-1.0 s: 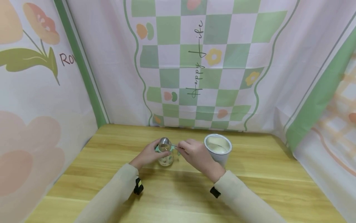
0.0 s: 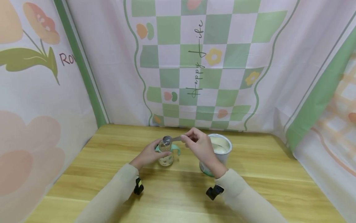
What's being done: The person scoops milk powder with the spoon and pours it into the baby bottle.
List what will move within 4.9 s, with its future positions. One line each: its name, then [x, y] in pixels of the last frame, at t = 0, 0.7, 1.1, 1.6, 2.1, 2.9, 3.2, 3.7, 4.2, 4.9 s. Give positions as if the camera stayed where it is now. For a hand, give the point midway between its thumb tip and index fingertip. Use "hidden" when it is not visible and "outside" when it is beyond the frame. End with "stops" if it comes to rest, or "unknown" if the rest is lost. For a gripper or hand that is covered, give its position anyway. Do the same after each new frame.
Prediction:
metal measuring spoon: [173, 139] [179, 137] [187, 137] [200, 135] [216, 134] [222, 142] [223, 145] [220, 145] [216, 145] [213, 145]
left hand: [177, 145] [177, 146] [177, 146] [181, 142] [192, 137] [215, 147] [222, 148] [225, 146] stops
right hand: [190, 137] [197, 133] [205, 131] [219, 130] [235, 129] [236, 139] [235, 141] [232, 140] [225, 141] [219, 145]

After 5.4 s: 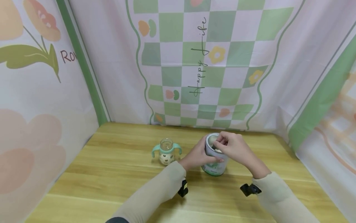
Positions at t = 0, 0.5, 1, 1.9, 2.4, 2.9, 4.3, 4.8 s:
metal measuring spoon: [215, 146] [218, 143] [220, 142] [221, 141] [223, 141] [224, 139] [216, 133] [206, 133]
left hand: [228, 147] [228, 147] [227, 147] [227, 147] [227, 147] [228, 147] [210, 138] [198, 134]
right hand: [223, 144] [229, 140] [234, 138] [239, 136] [241, 135] [242, 133] [235, 128] [225, 127]

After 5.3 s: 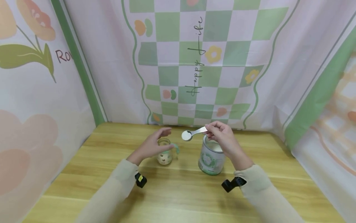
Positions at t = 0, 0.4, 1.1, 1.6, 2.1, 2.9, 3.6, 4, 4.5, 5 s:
metal measuring spoon: [194, 133] [186, 133] [177, 134] [173, 136] [171, 139] [169, 144] stops
left hand: [180, 137] [174, 141] [176, 145] stops
right hand: [213, 127] [206, 128] [195, 131] [190, 135] [186, 138] [183, 146] [185, 148] stops

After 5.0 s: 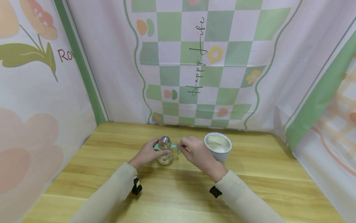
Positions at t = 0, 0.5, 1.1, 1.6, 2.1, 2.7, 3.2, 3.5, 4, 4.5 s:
metal measuring spoon: [170, 143] [175, 139] [182, 139] [190, 137] [198, 134] [213, 133] [220, 137] [220, 140] [223, 143] [222, 144]
left hand: [175, 144] [175, 144] [175, 145] [176, 145] [181, 141] [193, 138] [208, 142] [213, 145] [225, 146] [225, 144]
right hand: [186, 148] [191, 139] [198, 135] [207, 133] [217, 130] [231, 129] [238, 133] [237, 136] [235, 139] [233, 141]

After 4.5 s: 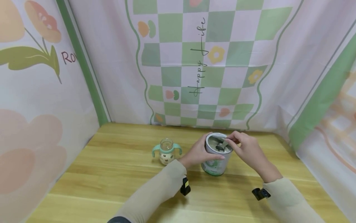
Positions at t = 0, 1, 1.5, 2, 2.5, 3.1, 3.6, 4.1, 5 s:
metal measuring spoon: [224, 144] [222, 147] [220, 148] [221, 147] [222, 146] [224, 142] [224, 141] [224, 139] [223, 137]
right hand: [235, 141] [230, 146] [226, 149] [229, 144] [235, 141] [239, 137] [242, 135] [243, 134] [243, 132]

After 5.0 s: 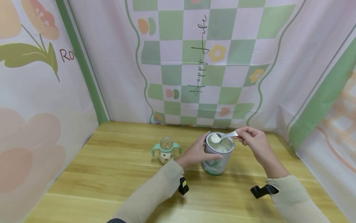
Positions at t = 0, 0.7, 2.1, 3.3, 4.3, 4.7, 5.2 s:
metal measuring spoon: [224, 136] [217, 132] [188, 133] [175, 136] [172, 142] [173, 143] [172, 145]
left hand: [223, 142] [215, 139] [181, 137] [176, 144] stops
right hand: [243, 132] [237, 128] [207, 128] [190, 132] [183, 140] [184, 144] [184, 149]

